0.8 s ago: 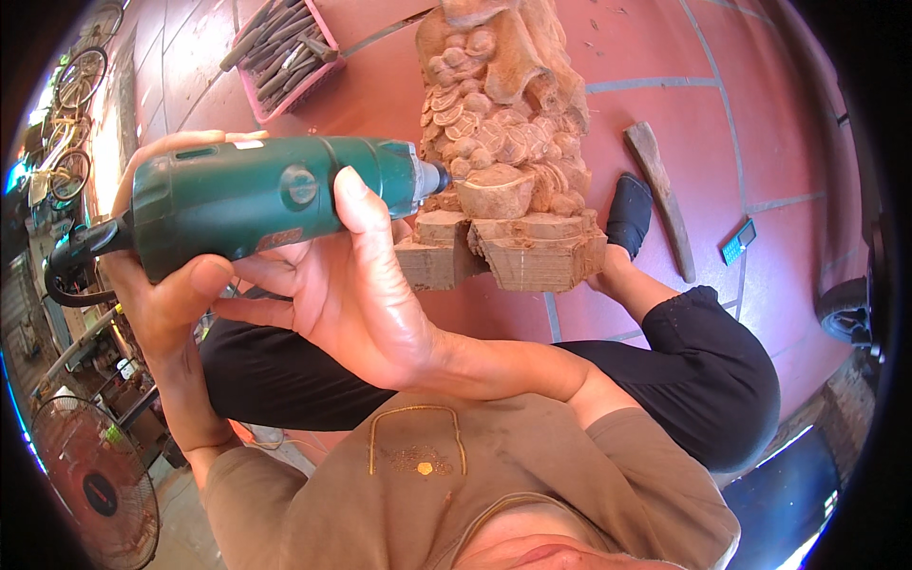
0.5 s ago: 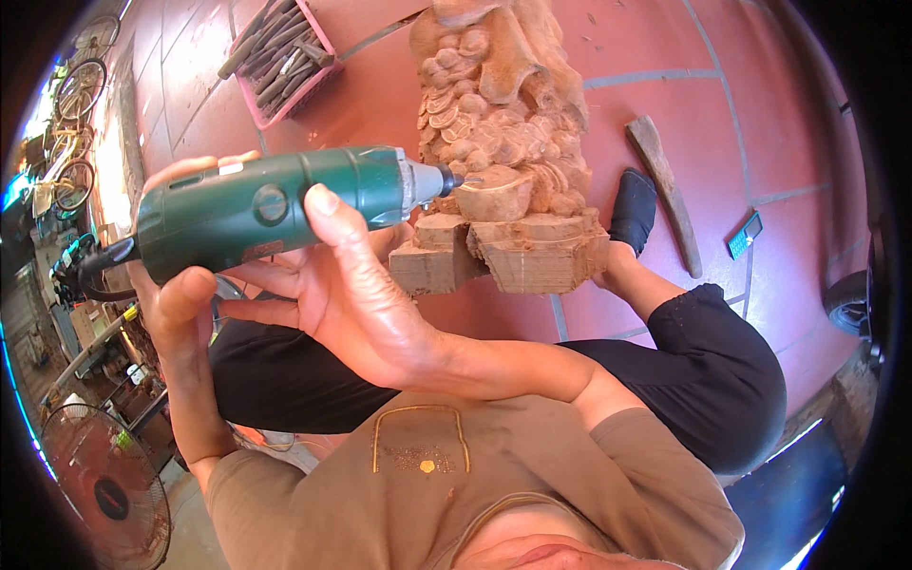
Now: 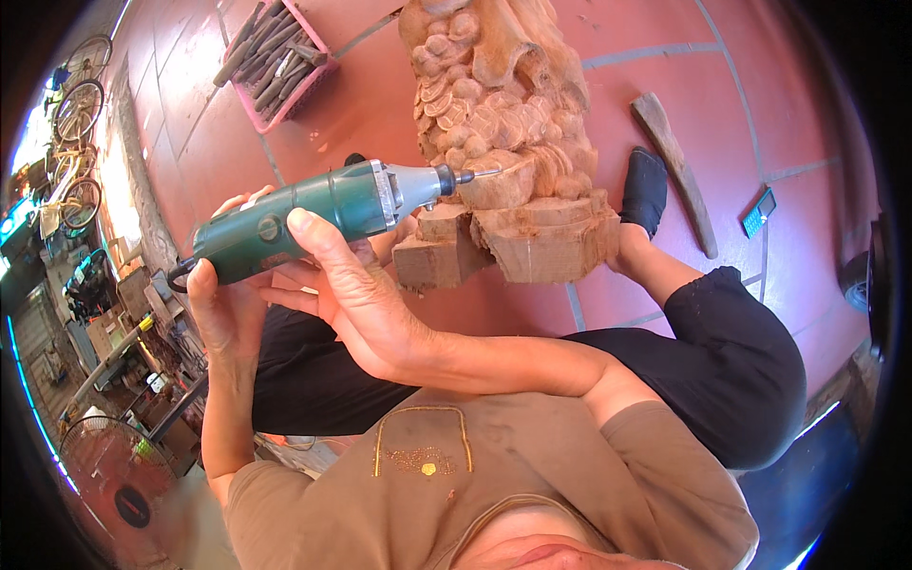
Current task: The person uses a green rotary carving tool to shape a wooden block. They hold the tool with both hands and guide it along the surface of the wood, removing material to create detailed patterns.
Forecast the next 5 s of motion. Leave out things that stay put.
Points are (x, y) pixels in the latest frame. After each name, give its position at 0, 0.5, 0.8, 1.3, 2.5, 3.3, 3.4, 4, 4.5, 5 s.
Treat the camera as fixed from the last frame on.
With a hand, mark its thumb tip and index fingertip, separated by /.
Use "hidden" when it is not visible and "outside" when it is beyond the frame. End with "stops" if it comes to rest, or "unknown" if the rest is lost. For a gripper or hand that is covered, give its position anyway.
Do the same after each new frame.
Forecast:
green rotary carving tool: (314, 218) (330, 210) (332, 203) (332, 207) (306, 190) (315, 171) (318, 167) (322, 156) (333, 153) (351, 141)
left hand: (201, 264)/(241, 194) (226, 243)/(266, 193) (233, 236)/(270, 194) (231, 236)/(273, 196) (224, 273)/(221, 155) (254, 270)/(219, 104) (262, 257)/(222, 98) (256, 235)/(220, 91) (252, 226)/(233, 89) (295, 196)/(266, 69)
right hand: (305, 211)/(277, 202) (316, 206)/(301, 199) (317, 201)/(307, 195) (318, 206)/(320, 196) (351, 158)/(266, 167) (430, 116)/(269, 126) (435, 115)/(272, 124) (443, 106)/(273, 116) (445, 107)/(288, 110) unknown

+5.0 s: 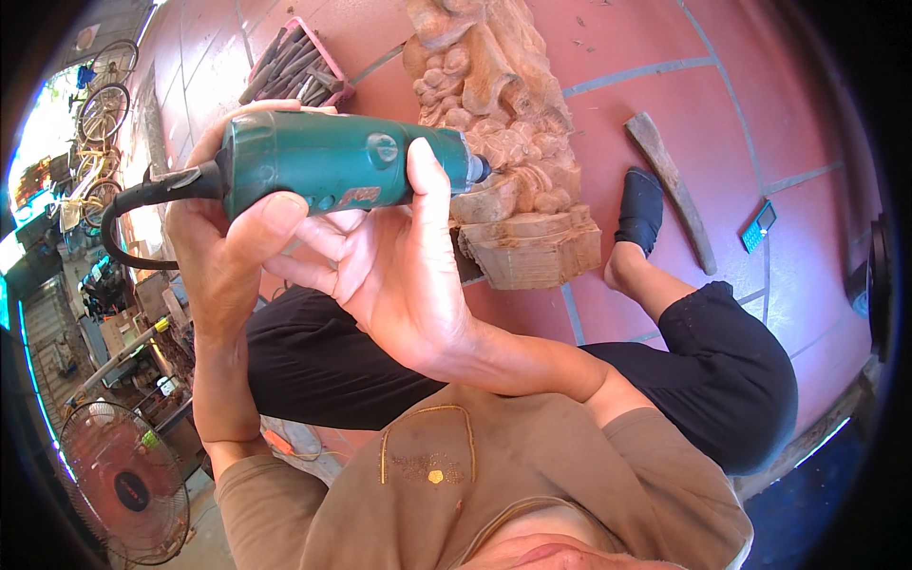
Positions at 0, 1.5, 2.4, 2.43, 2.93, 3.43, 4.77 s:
green rotary carving tool: (343, 162) (348, 154) (344, 160) (345, 160) (345, 158) (340, 170) (278, 229)
left hand: (298, 200)/(282, 105) (306, 203)/(280, 98) (299, 194)/(280, 105) (300, 193)/(281, 104) (296, 200)/(274, 103) (291, 219)/(275, 111) (265, 285)/(210, 173)

